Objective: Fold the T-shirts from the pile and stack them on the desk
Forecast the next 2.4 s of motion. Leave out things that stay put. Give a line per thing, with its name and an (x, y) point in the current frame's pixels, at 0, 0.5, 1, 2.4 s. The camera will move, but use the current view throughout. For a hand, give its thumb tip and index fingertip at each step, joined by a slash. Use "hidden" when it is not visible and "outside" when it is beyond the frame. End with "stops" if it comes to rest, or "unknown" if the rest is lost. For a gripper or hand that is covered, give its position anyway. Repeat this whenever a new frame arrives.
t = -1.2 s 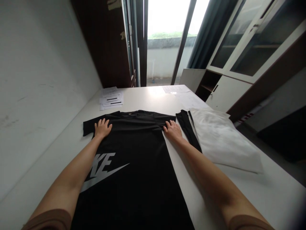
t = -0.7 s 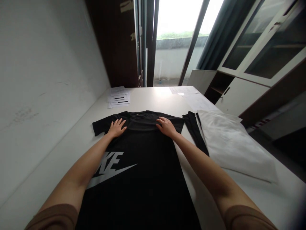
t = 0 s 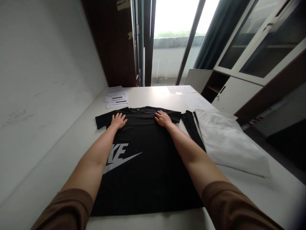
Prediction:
black Nike T-shirt: (142, 152) (142, 155) (140, 166) (139, 173)
left hand: (127, 120)/(126, 116) (127, 134)/(125, 129) (124, 148)/(121, 139) (117, 152)/(119, 145)
right hand: (155, 118)/(155, 114) (154, 135)/(155, 128) (158, 147)/(157, 139) (161, 147)/(159, 141)

